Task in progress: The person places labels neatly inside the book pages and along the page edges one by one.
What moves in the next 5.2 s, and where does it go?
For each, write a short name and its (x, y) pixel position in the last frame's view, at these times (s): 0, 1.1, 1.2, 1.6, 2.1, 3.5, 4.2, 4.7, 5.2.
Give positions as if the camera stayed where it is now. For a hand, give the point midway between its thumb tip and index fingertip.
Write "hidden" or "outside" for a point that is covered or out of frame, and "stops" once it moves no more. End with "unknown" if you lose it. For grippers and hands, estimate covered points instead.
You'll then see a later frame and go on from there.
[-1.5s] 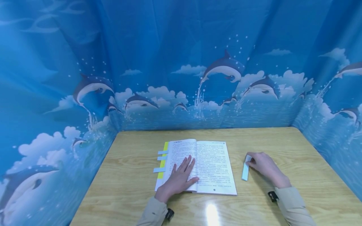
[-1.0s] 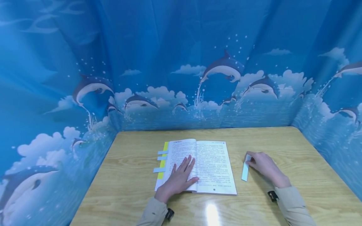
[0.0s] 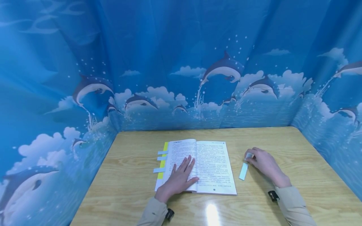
light blue label strip: (249, 156) (251, 154) (251, 154) (249, 154) (248, 155) (226, 148) (226, 149) (226, 150) (232, 150)
right hand: (246, 159) (246, 156) (246, 155) (244, 155) (241, 153) (225, 148) (225, 149) (226, 150) (231, 146)

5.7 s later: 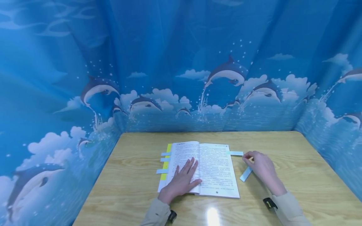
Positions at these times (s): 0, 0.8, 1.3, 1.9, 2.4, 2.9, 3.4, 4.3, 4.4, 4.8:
right hand: (243, 160) (245, 175) (245, 173) (244, 173) (245, 173) (248, 170) (248, 166) stops

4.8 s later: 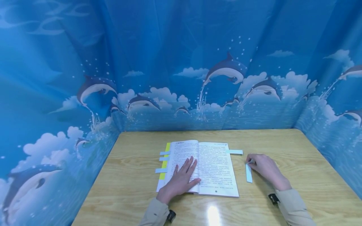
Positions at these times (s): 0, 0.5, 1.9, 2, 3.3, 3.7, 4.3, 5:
light blue label strip: hidden hidden (255, 158) (255, 158) (246, 159) (237, 157) (231, 160) (231, 160)
right hand: (248, 165) (247, 166) (248, 159) (248, 159) (240, 158) (232, 156) (229, 159) (229, 160)

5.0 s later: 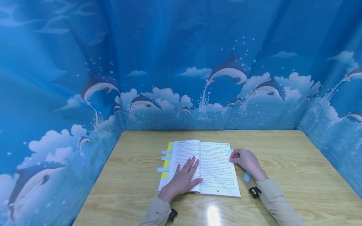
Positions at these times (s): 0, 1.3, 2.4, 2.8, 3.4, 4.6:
light blue sticky label pad: (247, 176) (247, 176) (247, 176) (248, 175) (254, 171) (255, 171)
right hand: (230, 161) (240, 155) (246, 173) (245, 175) (253, 171) (255, 168)

